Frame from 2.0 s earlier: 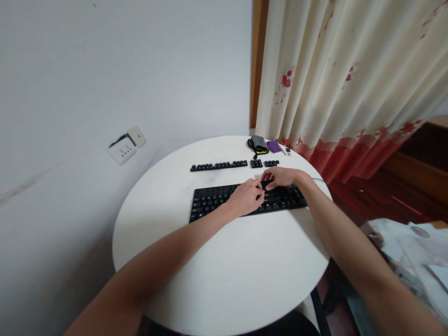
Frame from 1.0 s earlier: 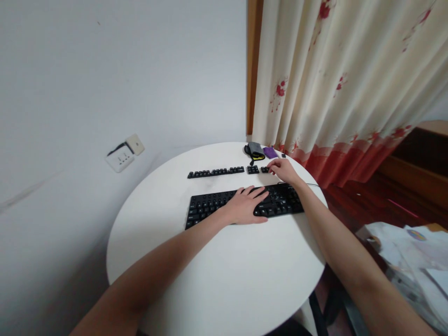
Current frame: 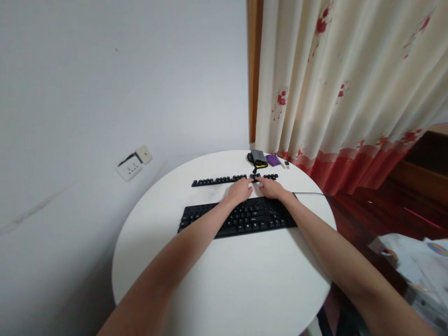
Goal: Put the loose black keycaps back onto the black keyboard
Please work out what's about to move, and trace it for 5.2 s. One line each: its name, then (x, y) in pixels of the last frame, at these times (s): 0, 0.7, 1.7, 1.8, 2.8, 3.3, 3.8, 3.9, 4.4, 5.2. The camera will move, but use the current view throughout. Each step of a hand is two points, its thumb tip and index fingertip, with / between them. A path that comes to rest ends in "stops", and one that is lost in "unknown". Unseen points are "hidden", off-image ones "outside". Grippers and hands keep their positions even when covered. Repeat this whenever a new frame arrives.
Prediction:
black keycap: (251, 181) (251, 182) (266, 199) (268, 201) (266, 204) (267, 205) (267, 204) (267, 205) (267, 205) hidden
black keycap: (256, 180) (261, 187) (263, 188) (263, 188) (262, 190) (262, 190) (262, 190) (262, 190) (262, 190) (274, 201)
left hand: (250, 187)/(253, 180) (250, 188)/(255, 182) (269, 202)/(270, 199) (269, 204)/(271, 201) (267, 205)/(269, 205) (267, 206)/(269, 206) (268, 207)/(270, 202) (269, 208)/(269, 207) stops
right hand: (261, 187)/(255, 178) (262, 192)/(260, 191) (264, 192)/(262, 192) (264, 193)/(262, 191) (262, 193)/(263, 192) (262, 193)/(263, 192) (262, 193)/(262, 192) (262, 193)/(262, 192) (262, 193)/(262, 192) (277, 203)/(276, 203)

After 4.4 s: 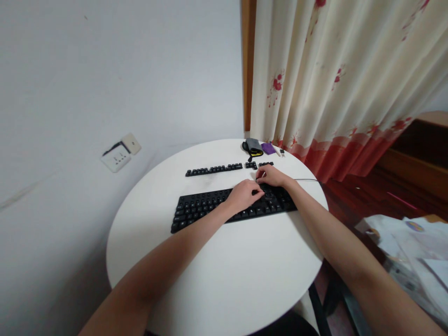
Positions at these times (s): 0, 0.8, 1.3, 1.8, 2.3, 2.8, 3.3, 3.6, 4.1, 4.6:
black keycap: (257, 178) (270, 188) (269, 190) (267, 191) (266, 192) (266, 192) (266, 192) (266, 192) hidden hidden
left hand: (263, 194)/(262, 196) (263, 194)/(263, 195) (263, 193)/(263, 194) (264, 194)/(263, 195) (263, 192)/(263, 194) (264, 194)/(263, 195) (266, 195)/(261, 199) (265, 195)/(262, 200) (254, 180)/(258, 180) (253, 173)/(255, 164)
right hand: (258, 181)/(258, 180) (272, 190)/(271, 190) (270, 192)/(269, 192) (270, 193)/(267, 194) (271, 192)/(268, 194) (270, 194)/(268, 196) (267, 191)/(270, 197) (267, 191)/(269, 198) (272, 186)/(267, 182) (265, 173)/(261, 165)

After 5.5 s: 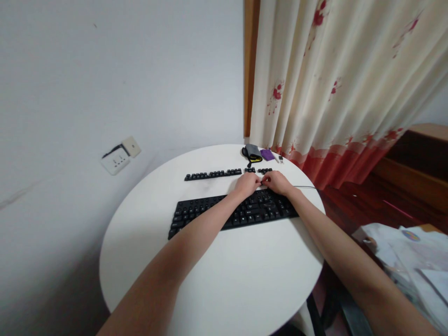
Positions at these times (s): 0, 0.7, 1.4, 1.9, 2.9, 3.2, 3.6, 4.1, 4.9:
black keycap: (259, 181) (273, 196) (273, 199) (273, 199) (274, 199) (274, 199) hidden hidden hidden
black keycap: (262, 180) (264, 181) (264, 182) (278, 191) (277, 196) stops
left hand: (259, 184)/(260, 186) (273, 196)/(273, 197) (274, 200)/(274, 201) (274, 200)/(274, 202) (273, 200)/(274, 201) (274, 199)/(274, 201) (275, 202)/(275, 203) (270, 196)/(273, 199) (270, 198)/(273, 200)
right hand: (264, 183)/(263, 184) (265, 183)/(265, 184) (265, 183)/(263, 183) (279, 192)/(277, 193) (282, 197)/(278, 200) (282, 197)/(278, 199) (281, 198)/(277, 199) (282, 197)/(279, 197) (282, 199)/(280, 202)

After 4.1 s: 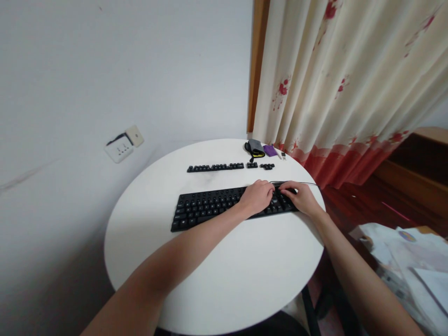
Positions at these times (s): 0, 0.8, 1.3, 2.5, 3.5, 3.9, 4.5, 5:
black keycap: (266, 168) (266, 168) (266, 168) (267, 166) (286, 184) (287, 187) (286, 189) hidden
black keycap: (270, 168) (270, 168) (270, 168) (273, 166) (286, 178) (290, 186) (289, 188) hidden
left hand: (271, 190)/(275, 193) (271, 191)/(275, 194) (272, 191)/(275, 193) (266, 169)/(267, 167) (285, 187)/(287, 187) (287, 190)/(287, 190) (286, 190)/(285, 192) (288, 197)/(283, 197)
right hand: (283, 191)/(281, 191) (283, 193)/(281, 196) (285, 196)/(281, 196) (274, 168)/(271, 166) (286, 179)/(284, 178) (291, 189)/(287, 190) (291, 191)/(284, 191) (291, 195)/(286, 193)

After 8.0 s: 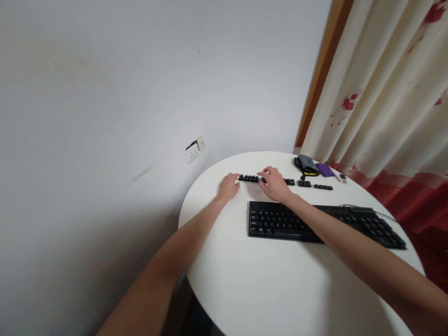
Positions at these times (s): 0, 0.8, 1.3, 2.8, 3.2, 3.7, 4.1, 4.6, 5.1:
black keycap: (238, 180) (240, 181) (245, 186) (254, 204) (255, 206) (255, 206) (254, 206) (254, 206) hidden
black keycap: (242, 179) (243, 181) (252, 186) (259, 197) (259, 197) (257, 203) stops
left hand: (238, 183)/(240, 176) (239, 182)/(241, 180) (246, 189)/(247, 185) (255, 207)/(256, 205) (254, 208)/(257, 209) (255, 208)/(255, 206) (255, 208)/(258, 199) (257, 208)/(259, 206) (256, 209)/(257, 204)
right hand: (261, 181)/(257, 176) (244, 182)/(242, 183) (253, 188)/(252, 187) (260, 197)/(258, 195) (259, 197)/(257, 196) (260, 206)/(256, 206) stops

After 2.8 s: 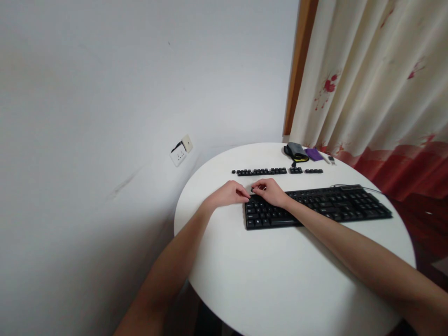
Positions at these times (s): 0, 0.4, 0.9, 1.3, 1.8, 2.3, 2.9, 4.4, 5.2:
black keycap: (239, 175) (239, 175) (239, 175) (239, 175) (239, 175) (239, 175) (239, 175) (244, 179) (250, 186)
left hand: (249, 201)/(250, 199) (248, 203)/(251, 203) (249, 202)/(249, 200) (249, 202)/(252, 192) (251, 202)/(254, 199) (251, 203)/(252, 198) (250, 201)/(252, 197) (243, 187)/(246, 178) (248, 190)/(251, 186)
right hand: (253, 190)/(251, 189) (253, 191)/(250, 190) (254, 199)/(250, 200) (253, 202)/(251, 201) (252, 199)/(251, 196) (252, 200)/(251, 200) (252, 199)/(252, 199) (252, 196)/(253, 198) (253, 191)/(249, 194)

